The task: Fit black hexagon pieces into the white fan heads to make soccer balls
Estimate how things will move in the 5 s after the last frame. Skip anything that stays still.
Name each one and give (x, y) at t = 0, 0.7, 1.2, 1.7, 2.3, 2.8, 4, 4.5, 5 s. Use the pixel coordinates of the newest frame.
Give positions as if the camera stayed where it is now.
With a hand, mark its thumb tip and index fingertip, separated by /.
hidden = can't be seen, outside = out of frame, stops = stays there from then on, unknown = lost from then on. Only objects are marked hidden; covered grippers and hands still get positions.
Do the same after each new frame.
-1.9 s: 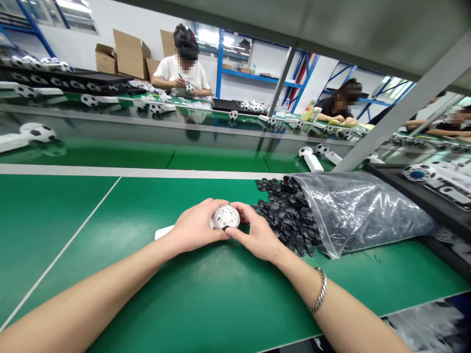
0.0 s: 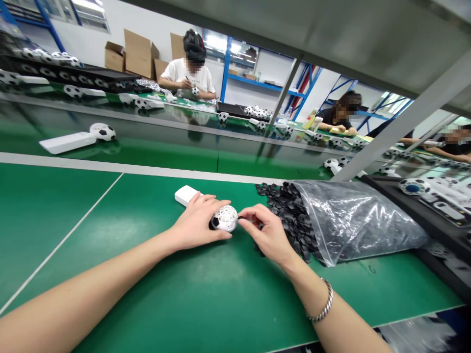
black hexagon piece: (238, 219) (230, 226) (229, 226) (231, 226) (225, 229) (212, 227) hidden hidden hidden
black hexagon piece: hidden hidden hidden hidden (247, 216) (238, 222) (227, 226) stops
left hand: (230, 237)/(231, 204) (230, 231)/(231, 205) (229, 230)/(232, 205) (235, 233)/(230, 208) (233, 238)/(234, 208) (219, 233)/(233, 211) (228, 231)/(234, 217) (225, 230)/(234, 219) (233, 237)/(232, 212)
right hand: (242, 221)/(238, 217) (234, 226)/(236, 226) (234, 227)/(238, 222) (253, 212)/(254, 209) (249, 214)/(245, 209) (240, 222)/(238, 223) (228, 227)/(233, 227) (228, 228)/(235, 227) (249, 209)/(249, 210)

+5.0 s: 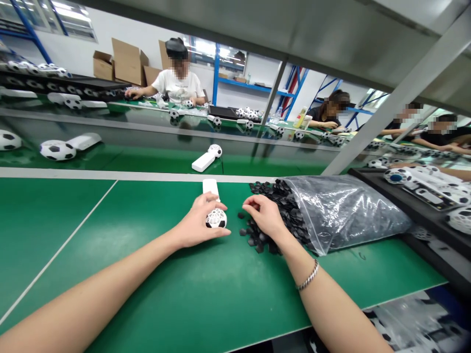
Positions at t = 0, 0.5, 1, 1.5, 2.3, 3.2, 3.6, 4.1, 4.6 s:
white soccer-ball handheld fan: (213, 207) (220, 207) (220, 210) (220, 211) (220, 210) (199, 194) (208, 138) (280, 154) (280, 154)
black hexagon piece: (222, 225) (212, 224) hidden hidden hidden hidden hidden hidden hidden
black hexagon piece: hidden hidden (241, 208) (219, 224) (217, 221) hidden hidden hidden hidden
left hand: (228, 235)/(226, 211) (219, 230)/(226, 207) (214, 228)/(221, 208) (219, 229)/(224, 209) (215, 224)/(220, 207) (201, 212)/(200, 187) (215, 165)/(200, 152) (219, 172)/(209, 158) (223, 192)/(229, 187)
right hand: (242, 207)/(242, 208) (242, 216)/(240, 218) (243, 211)/(237, 208) (223, 223)/(220, 222) (233, 204)/(235, 204) (252, 212)/(248, 210) (246, 216)/(240, 212) stops

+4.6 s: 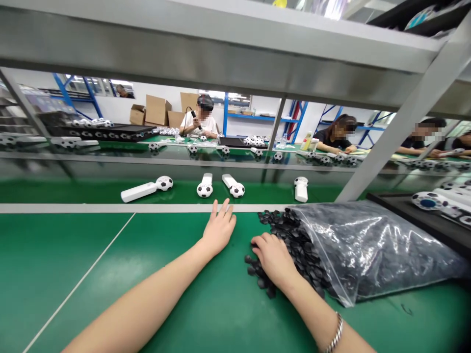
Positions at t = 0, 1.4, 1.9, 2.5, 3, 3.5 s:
left hand: (231, 222)/(236, 217) (263, 227)/(263, 219) (284, 214)/(285, 214) (240, 218)/(250, 221) (231, 211)/(246, 218) (226, 208)/(232, 229)
right hand: (255, 248)/(252, 245) (270, 231)/(273, 223) (265, 234)/(266, 230) (264, 241)/(262, 236) (254, 245)/(250, 239) (250, 254)/(250, 244)

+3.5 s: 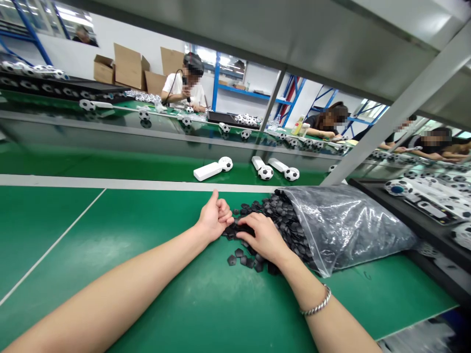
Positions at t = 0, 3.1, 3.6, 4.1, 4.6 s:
left hand: (216, 187)/(221, 209) (190, 207)/(188, 196) (191, 209)/(190, 197) (196, 207)/(194, 197) (194, 202)/(189, 192)

